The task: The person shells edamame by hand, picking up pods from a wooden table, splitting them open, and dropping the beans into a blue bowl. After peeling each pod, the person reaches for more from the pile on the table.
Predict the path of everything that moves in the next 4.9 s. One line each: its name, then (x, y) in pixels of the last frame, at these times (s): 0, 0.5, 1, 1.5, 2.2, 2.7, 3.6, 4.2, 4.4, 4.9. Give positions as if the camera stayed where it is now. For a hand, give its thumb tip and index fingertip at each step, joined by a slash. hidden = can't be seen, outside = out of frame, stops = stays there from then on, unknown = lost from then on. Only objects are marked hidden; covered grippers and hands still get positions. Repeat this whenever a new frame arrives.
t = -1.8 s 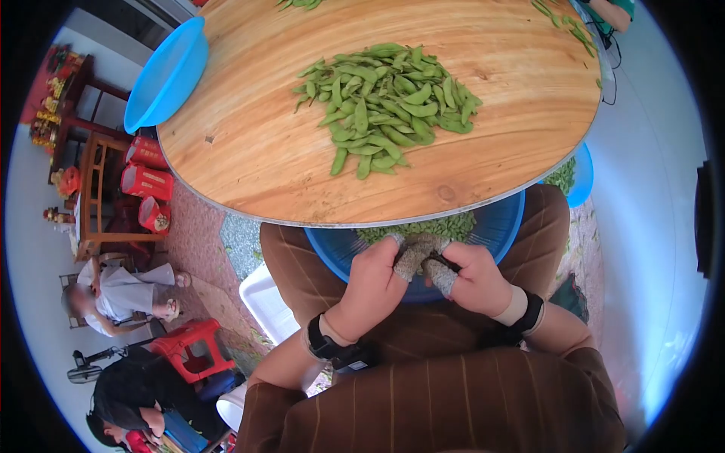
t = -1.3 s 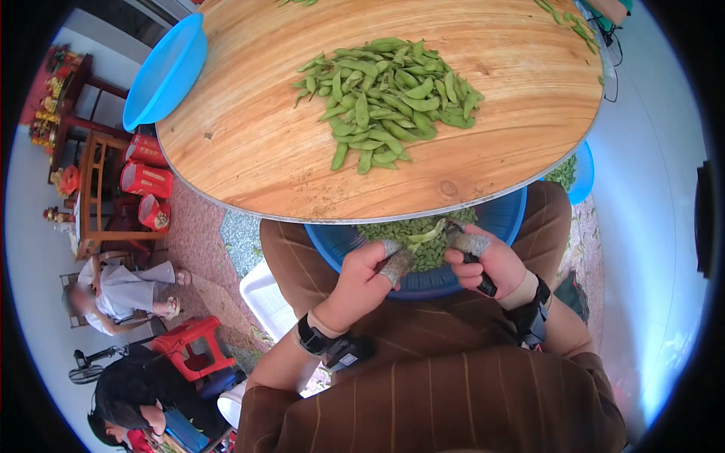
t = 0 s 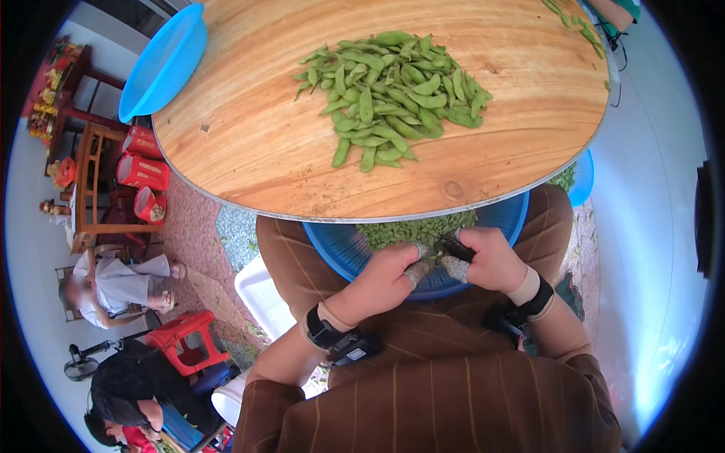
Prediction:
small black snips: (457, 248) (466, 246) (455, 242) (466, 236) (460, 238) (463, 242) (458, 245) (487, 247) (525, 230) (606, 219)
green edamame pod: (432, 255) (421, 254) (428, 255) hidden hidden (438, 251) (433, 258) (460, 251) (501, 224) hidden
left hand: (421, 268)/(428, 258) (406, 270)/(413, 264) (414, 261)/(423, 264) (408, 249)/(419, 229) (416, 259)/(417, 248) (423, 263)/(435, 262) (421, 264)/(424, 269) (416, 258)/(423, 253) (409, 238)/(417, 217) (408, 196)/(407, 176)
right hand: (452, 264)/(461, 252) (451, 248)/(453, 232) (444, 257)/(446, 246) (451, 250)/(454, 244) (445, 252)/(448, 259) (445, 257)/(445, 260) (443, 261)/(452, 261) (470, 258)/(473, 259) (505, 237)/(505, 234) (597, 219)/(595, 215)

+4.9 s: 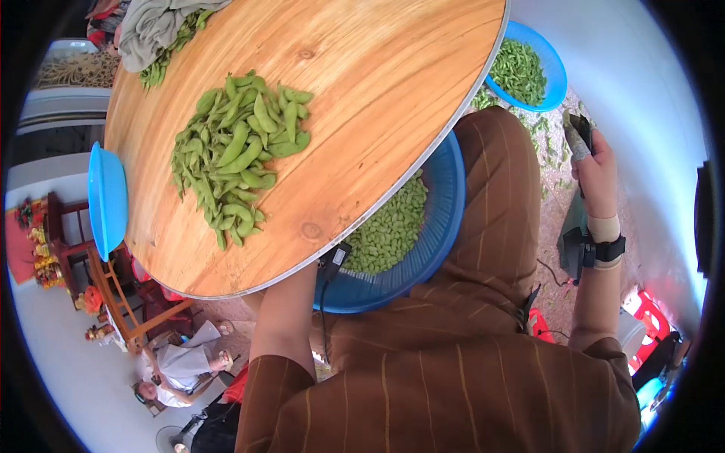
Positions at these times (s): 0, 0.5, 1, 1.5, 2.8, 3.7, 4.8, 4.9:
small black snips: (581, 130) (543, 153) (500, 208) (258, 191) (315, 261) (319, 287) (342, 286) (338, 288)
green edamame pod: hidden hidden hidden hidden (274, 261) (307, 281) (328, 298) (329, 299)
left hand: (341, 205)/(332, 184) (350, 217)/(355, 204) (356, 243)/(356, 221) (266, 308)/(257, 295) (286, 297)/(271, 266) (312, 303)/(306, 282) (315, 325)/(321, 311) (317, 324)/(322, 311)
right hand: (569, 136)/(566, 129) (546, 169)/(537, 143) (488, 216)/(482, 189) (261, 208)/(256, 189) (307, 285)/(298, 245) (318, 301)/(310, 294) (351, 300)/(336, 283) (350, 300)/(336, 288)

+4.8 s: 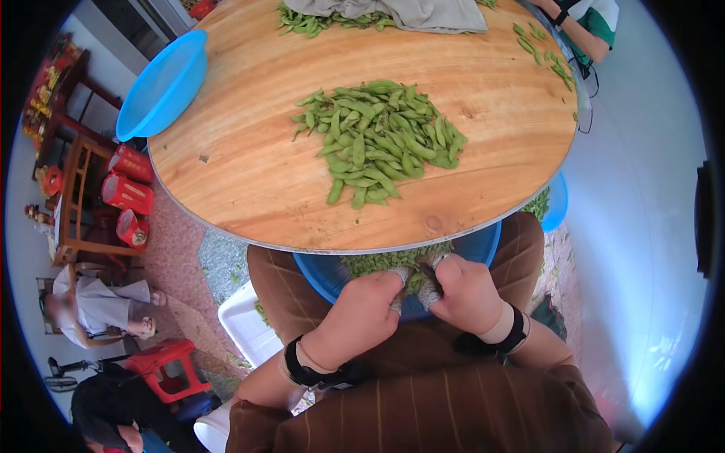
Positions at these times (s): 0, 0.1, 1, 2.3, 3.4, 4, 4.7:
small black snips: (431, 275) (424, 276) (460, 182) (454, 272) (429, 271) (426, 184) (464, 246)
green edamame pod: hidden hidden (423, 177) (431, 277) (414, 284) hidden hidden
left hand: (387, 305)/(402, 292) (385, 306)/(397, 294) (345, 261)/(349, 226) (414, 289)/(431, 281) (375, 308)/(404, 302) (253, 313)/(249, 290) (413, 242)/(422, 215)
right hand: (426, 292)/(432, 269) (425, 291)/(429, 273) (447, 194)/(441, 173) (458, 282)/(427, 269) (430, 293)/(434, 267) (423, 193)/(428, 172) (454, 253)/(449, 233)

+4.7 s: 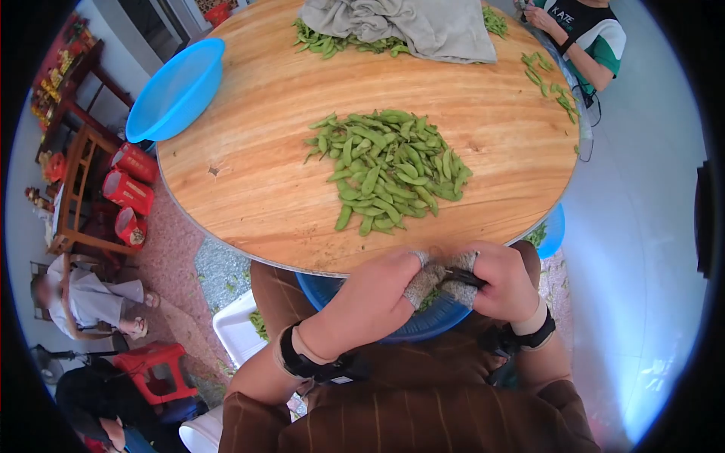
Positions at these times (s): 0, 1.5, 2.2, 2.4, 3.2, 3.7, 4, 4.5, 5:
small black snips: (463, 276) (454, 293) (429, 302) (436, 271) (454, 249) (443, 276) (442, 276) (436, 289) (446, 300)
green edamame pod: hidden (433, 288) (397, 298) (315, 301) hidden hidden hidden hidden hidden
green edamame pod: hidden hidden hidden hidden (422, 253) (416, 261) (422, 271) (419, 288) (424, 300)
left hand: (416, 271)/(427, 246) (419, 303)/(426, 298) (381, 305)/(391, 305) (310, 312)/(304, 307) (413, 281)/(422, 274) (392, 298)/(405, 277) (392, 298)/(397, 282) (393, 304)/(400, 296) (407, 326)/(415, 322)
right hand: (454, 282)/(451, 264) (445, 304)/(424, 279) (424, 307)/(424, 293) (425, 287)/(428, 273) (438, 265)/(431, 260) (437, 299)/(423, 277) (436, 290)/(416, 273) (429, 300)/(411, 285) (429, 317)/(432, 282)

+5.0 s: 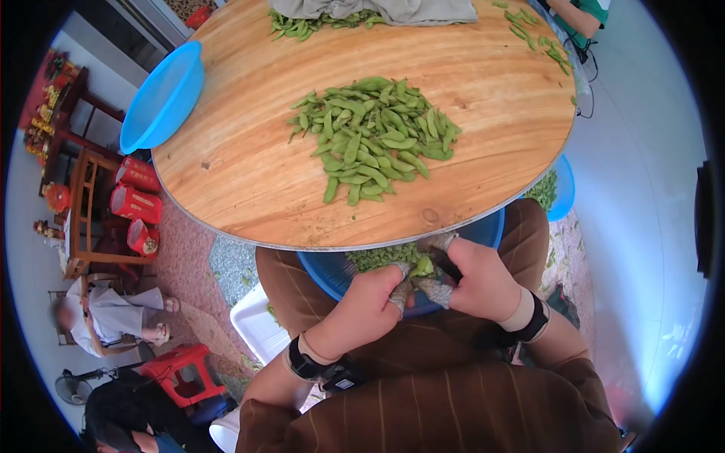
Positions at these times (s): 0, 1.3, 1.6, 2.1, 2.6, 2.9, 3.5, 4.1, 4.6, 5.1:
small black snips: (445, 265) (455, 172) (433, 254) (429, 250) (427, 271) (425, 268) (436, 264) (426, 268) (425, 272) (432, 188)
green edamame pod: hidden (423, 165) (392, 240) (397, 239) (406, 278) (402, 273) (405, 275) (387, 272) (407, 303) hidden
left hand: (407, 296)/(415, 292) (257, 317)/(236, 309) (381, 274)/(393, 254) (388, 265)/(393, 240) (397, 286)/(408, 273) (393, 286)/(390, 273) (390, 291)/(400, 284) (375, 293)/(376, 291) (401, 306)/(406, 313) (261, 327)/(250, 322)
right hand: (429, 285)/(428, 247) (439, 184)/(447, 169) (412, 269)/(418, 249) (432, 274)/(413, 253) (433, 282)/(400, 272) (421, 280)/(399, 261) (423, 283)/(415, 269) (432, 277)/(431, 264) (411, 298)/(408, 283) (419, 195)/(424, 175)

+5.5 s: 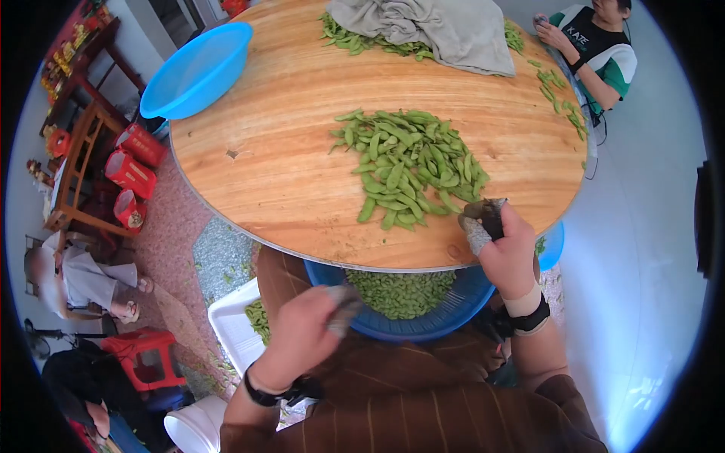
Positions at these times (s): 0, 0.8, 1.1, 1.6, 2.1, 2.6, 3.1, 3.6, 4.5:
small black snips: (491, 220) (472, 271) (473, 272) (481, 314) (467, 301) (446, 301) (449, 306) (440, 319) (454, 261)
green edamame pod: (450, 204) (445, 254) (447, 256) (446, 288) (443, 292) (428, 310) hidden hidden (302, 303)
left hand: (348, 311)/(349, 297) (441, 280)/(451, 272) (437, 284)/(448, 275) (434, 318)/(436, 313) (426, 302)/(434, 312) (400, 321)/(415, 319) (407, 335)/(423, 339) (386, 338)/(412, 341) (287, 324)/(298, 323)
right hand: (470, 225)/(475, 216) (466, 284)/(452, 251) (469, 290)/(450, 256) (465, 300)/(447, 297) (461, 301)/(447, 302) (448, 314)/(452, 297) (434, 333)/(433, 318) (429, 338)/(432, 316) (431, 278)/(437, 265)

